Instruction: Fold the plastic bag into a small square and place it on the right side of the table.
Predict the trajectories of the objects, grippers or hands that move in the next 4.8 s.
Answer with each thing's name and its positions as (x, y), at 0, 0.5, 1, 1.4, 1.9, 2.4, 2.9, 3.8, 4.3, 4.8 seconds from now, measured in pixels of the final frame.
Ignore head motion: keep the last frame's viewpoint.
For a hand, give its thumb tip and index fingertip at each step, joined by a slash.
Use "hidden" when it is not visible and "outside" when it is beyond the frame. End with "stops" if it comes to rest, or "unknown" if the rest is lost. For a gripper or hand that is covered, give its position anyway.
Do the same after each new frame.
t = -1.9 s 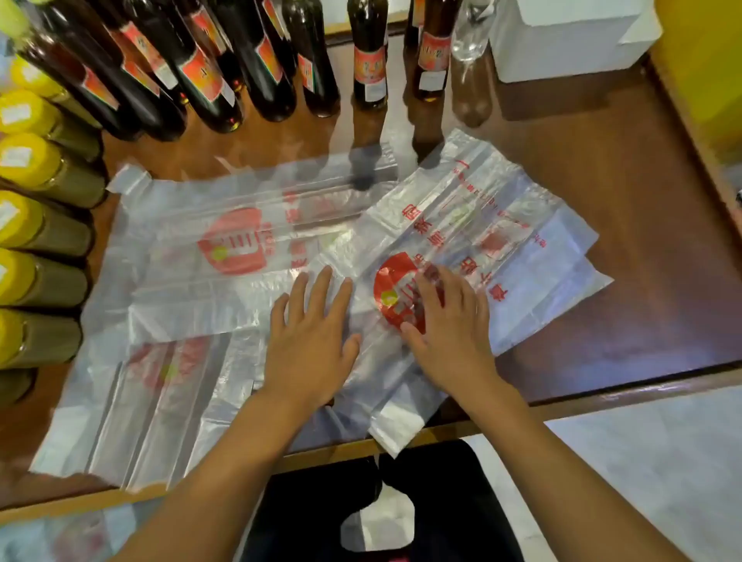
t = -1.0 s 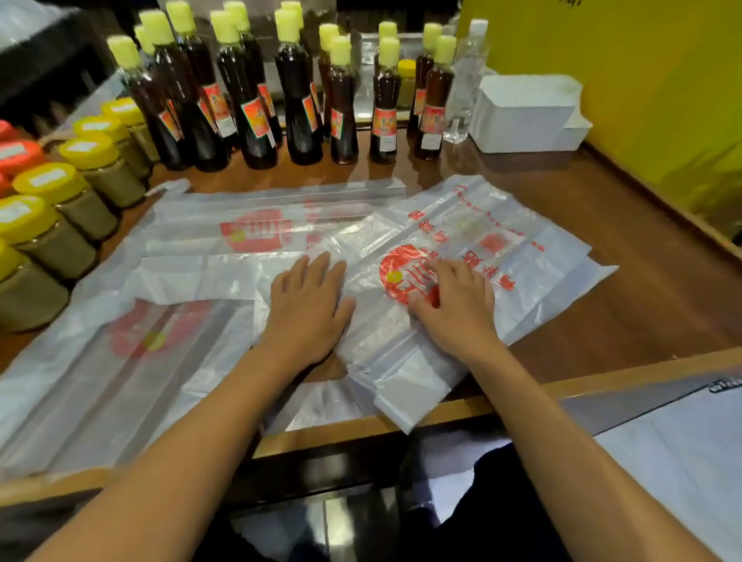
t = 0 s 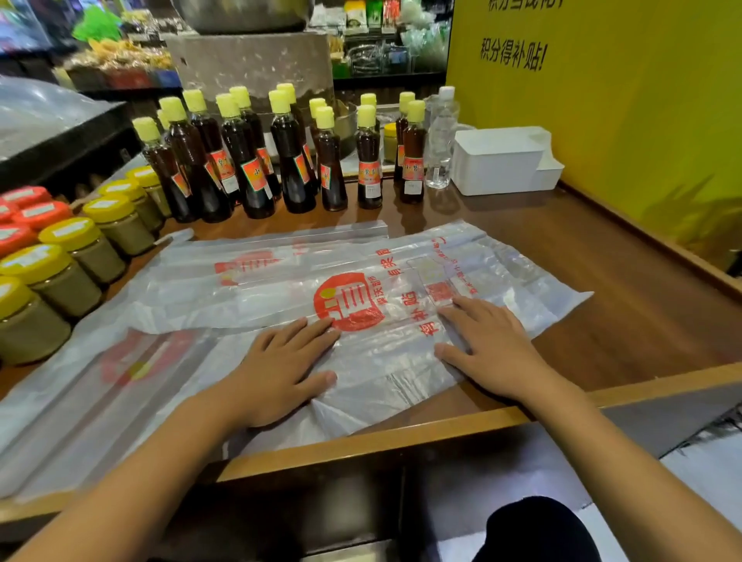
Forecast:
translucent plastic bag with red logo: (359, 299) (322, 299) (308, 303) (302, 301) (322, 300) (312, 308) (317, 309) (319, 306) (315, 306) (322, 307)
left hand: (333, 368)/(338, 324) (304, 360)/(308, 310) (277, 367)/(295, 337) (218, 334)/(223, 343) (216, 323)/(205, 330) (163, 311)/(167, 301) (344, 340)/(340, 316) (324, 330)/(325, 300) (238, 347)/(234, 314) (288, 322)/(287, 283)
right hand: (435, 343)/(437, 307) (403, 360)/(398, 325) (433, 345)/(420, 330) (441, 300)/(436, 310) (451, 283)/(461, 302) (453, 289)/(463, 306) (459, 288)/(467, 306) (337, 327)/(345, 307) stops

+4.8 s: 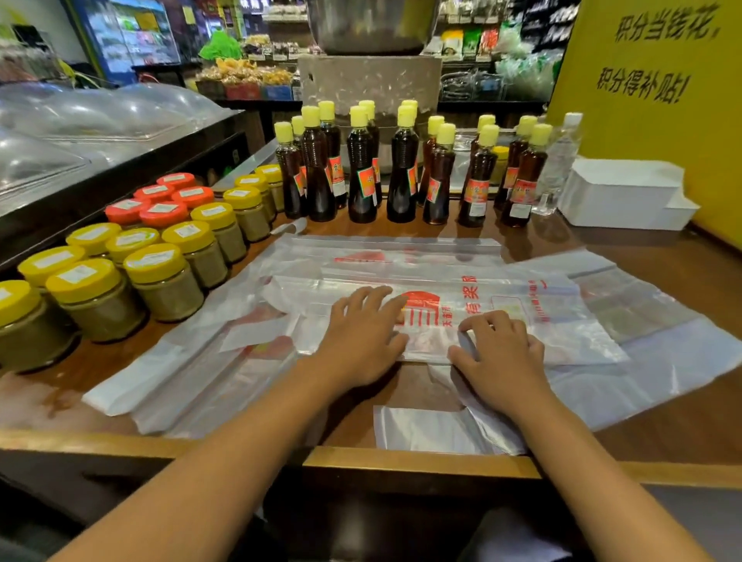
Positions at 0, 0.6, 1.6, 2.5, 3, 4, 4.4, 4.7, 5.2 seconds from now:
translucent plastic bag with red logo: (438, 316) (428, 312) (435, 322) (432, 332) (425, 331) (416, 326) (415, 327) (421, 317) (412, 323)
left hand: (404, 326)/(405, 287) (450, 327)/(447, 293) (445, 351)/(466, 292) (418, 334)/(410, 298) (347, 312)/(331, 285) (480, 337)/(467, 302) (500, 337)/(484, 316) (468, 324)/(473, 306) (481, 314)/(467, 308)
right hand: (454, 342)/(459, 325) (474, 299)/(479, 281) (480, 307)/(479, 299) (526, 349)/(523, 311) (522, 343)/(520, 309) (525, 370)/(519, 331) (552, 337)/(555, 337) (559, 312)/(567, 310) (569, 315)/(571, 322)

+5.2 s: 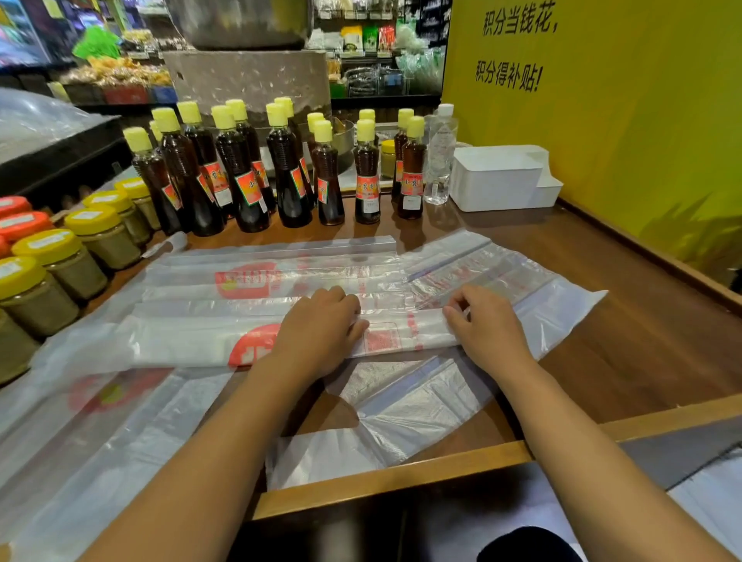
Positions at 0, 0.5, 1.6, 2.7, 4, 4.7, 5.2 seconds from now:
translucent plastic bag with red logo: (296, 338) (290, 361) (280, 361) (294, 355) stops
left hand: (365, 317)/(354, 313) (354, 317)/(352, 321) (346, 323)/(349, 323) (264, 360)/(270, 327) (186, 386)/(183, 350) (152, 402)/(159, 344) (81, 422)/(89, 365)
right hand: (448, 304)/(451, 311) (445, 305)/(452, 313) (376, 340)/(373, 314) (284, 369)/(287, 333) (291, 362)/(293, 337) (205, 384)/(199, 356) (201, 385)/(196, 356)

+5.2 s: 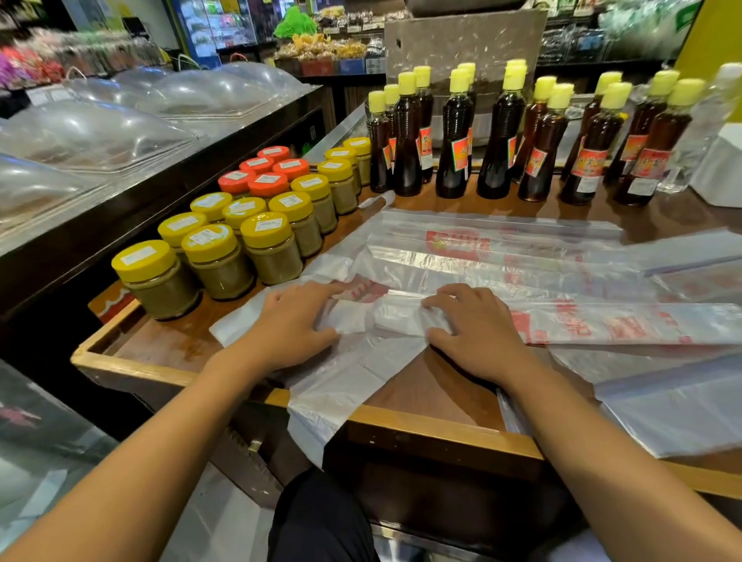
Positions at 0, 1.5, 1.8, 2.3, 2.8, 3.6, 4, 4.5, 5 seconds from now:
translucent plastic bag with red logo: (516, 322) (565, 322) (567, 326) (581, 327) (567, 326) (580, 326) (588, 323) (593, 322) (599, 323)
left hand: (341, 328)/(344, 285) (409, 293)/(419, 281) (409, 312)/(426, 296) (417, 309)/(431, 299) (393, 298)/(391, 275) (410, 284)/(396, 268) (418, 265)/(432, 242) (431, 268)/(426, 250) (477, 301)/(484, 271)
right hand: (429, 324)/(423, 299) (443, 302)/(448, 310) (457, 313)/(461, 324) (478, 316)/(482, 311) (485, 317)/(473, 317) (481, 320)/(472, 318) (476, 322)/(472, 319) (491, 312)/(473, 318) (498, 308)/(480, 316)

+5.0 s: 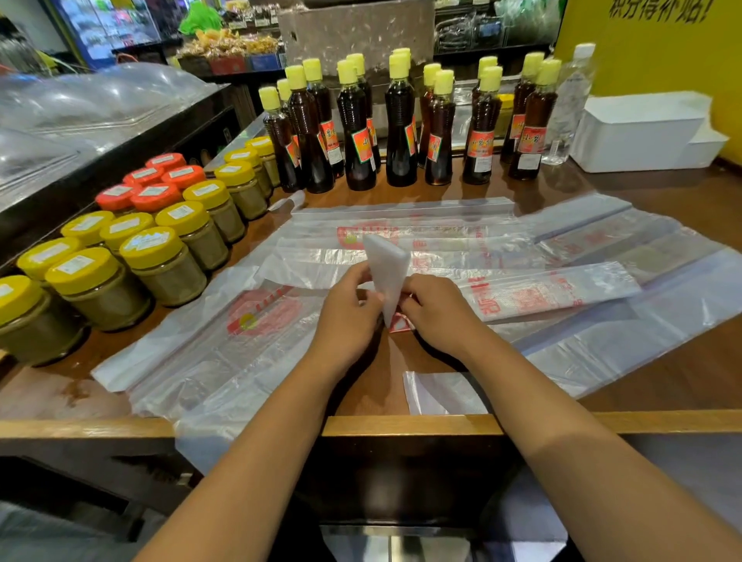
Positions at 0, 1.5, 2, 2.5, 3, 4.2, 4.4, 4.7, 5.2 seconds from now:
translucent plastic bag with red logo: (487, 294) (464, 288) (466, 286) (460, 289) (469, 288) (461, 286) (461, 272) (454, 262) (440, 289)
left hand: (378, 290)/(382, 260) (380, 303)/(396, 296) (391, 283)/(403, 268) (408, 292)/(408, 275) (419, 309)/(410, 283) (398, 344)/(425, 297) (406, 329)/(431, 294) (438, 309)/(434, 305) (435, 323)/(434, 276)
right hand: (400, 293)/(384, 304) (420, 263)/(439, 245) (442, 242)/(439, 238) (449, 267)/(440, 253) (455, 298)/(451, 282) (490, 294)/(454, 290) (472, 300)/(450, 287) (458, 309)/(451, 289) (473, 302)/(448, 300)

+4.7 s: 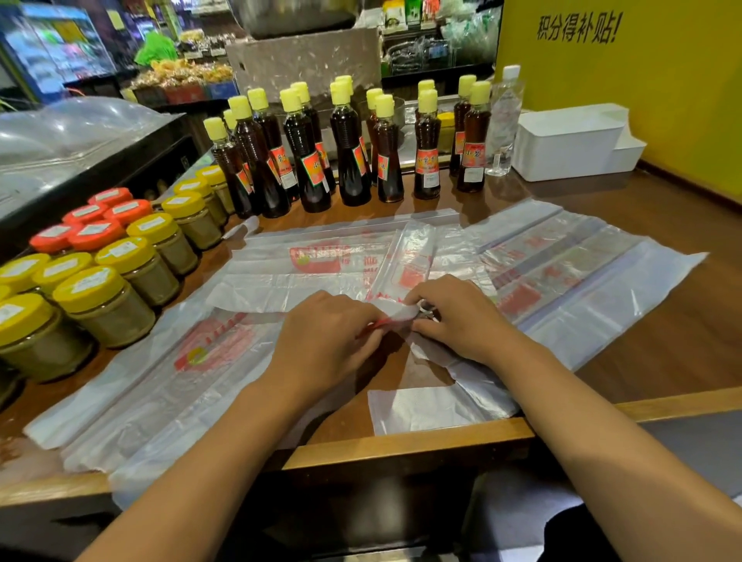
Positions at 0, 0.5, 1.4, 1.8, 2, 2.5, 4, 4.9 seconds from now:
translucent plastic bag with red logo: (400, 278) (390, 306) (386, 287) (385, 290) (386, 295) (385, 295) (392, 294) (397, 302)
left hand: (384, 327)/(382, 323) (386, 341)/(381, 293) (366, 323)/(367, 320) (366, 320)/(365, 328) (357, 318)/(346, 342) (367, 325)/(359, 314) (368, 287)/(365, 254) (367, 291)/(370, 278)
right hand: (410, 324)/(402, 304) (423, 315)/(399, 315) (405, 308)/(402, 304) (398, 309)/(408, 319) (399, 307)/(405, 312) (393, 314)/(401, 307) (399, 308)/(402, 315) (432, 283)/(429, 286)

